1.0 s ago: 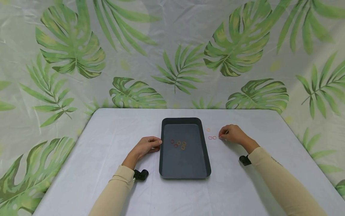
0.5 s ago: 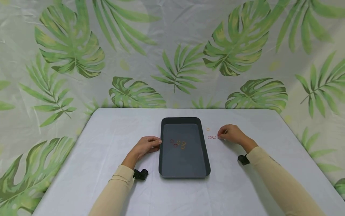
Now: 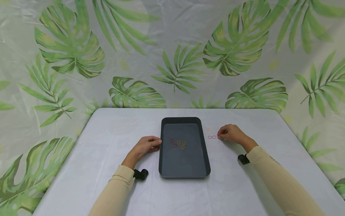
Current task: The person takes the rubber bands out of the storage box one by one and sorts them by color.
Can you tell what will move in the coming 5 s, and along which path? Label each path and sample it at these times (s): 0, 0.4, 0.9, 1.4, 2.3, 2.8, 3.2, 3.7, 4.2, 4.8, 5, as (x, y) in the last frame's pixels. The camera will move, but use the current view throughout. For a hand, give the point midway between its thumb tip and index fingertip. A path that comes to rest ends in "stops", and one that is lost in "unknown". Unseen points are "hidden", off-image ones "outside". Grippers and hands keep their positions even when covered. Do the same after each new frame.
right hand: (220, 136) (220, 136) (216, 128) (202, 126) (183, 130) (177, 135) (176, 136) (175, 139) (176, 140) (176, 137) (177, 134)

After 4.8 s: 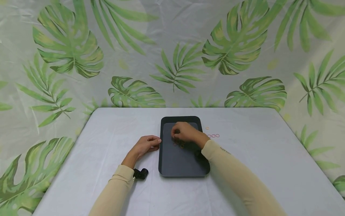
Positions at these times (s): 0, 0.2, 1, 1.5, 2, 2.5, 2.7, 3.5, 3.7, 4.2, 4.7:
red rubber band: (173, 139) (175, 136) (206, 122) (211, 124) (212, 125) (218, 131) (220, 133) stops
right hand: (175, 136) (177, 134) (207, 121) (213, 121) (214, 124) (220, 128) (221, 131) (223, 133) (223, 133) (223, 133) (219, 125)

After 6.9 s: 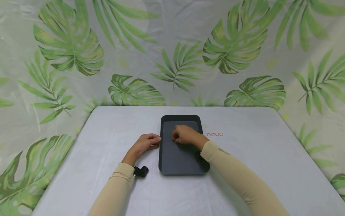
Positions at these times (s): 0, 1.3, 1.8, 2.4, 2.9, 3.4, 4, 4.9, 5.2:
red rubber band: (174, 142) (175, 140) (193, 130) (219, 127) (224, 131) stops
right hand: (177, 141) (177, 138) (195, 130) (221, 126) (226, 130) (226, 133) (226, 134) (227, 131) (219, 123)

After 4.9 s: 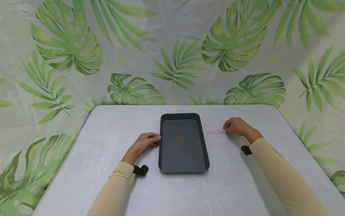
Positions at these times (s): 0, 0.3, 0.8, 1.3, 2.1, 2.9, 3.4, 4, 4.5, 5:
orange rubber band: (178, 139) (178, 139) (178, 139) (178, 139) (178, 138) (178, 138) (179, 136) (197, 121) (211, 120) (212, 123)
right hand: (226, 129) (218, 121) (196, 121) (181, 130) (179, 136) (181, 137) (181, 133) (199, 121) (213, 119) (214, 121)

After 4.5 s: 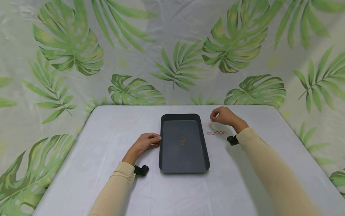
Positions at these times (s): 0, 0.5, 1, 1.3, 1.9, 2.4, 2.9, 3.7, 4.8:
right hand: (213, 120) (215, 122) (214, 124) (213, 125) (213, 125) (212, 120) (201, 115) (181, 126) (184, 138)

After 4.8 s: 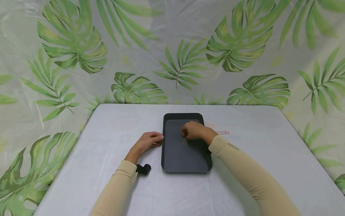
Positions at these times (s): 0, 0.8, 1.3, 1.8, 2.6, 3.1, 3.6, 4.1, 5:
orange rubber band: (185, 138) (185, 138) (185, 137) (185, 138) (190, 124) (218, 121) (221, 124) (218, 125) (217, 125)
right hand: (186, 137) (188, 136) (187, 136) (189, 138) (192, 123) (219, 119) (222, 122) (221, 124) (219, 125)

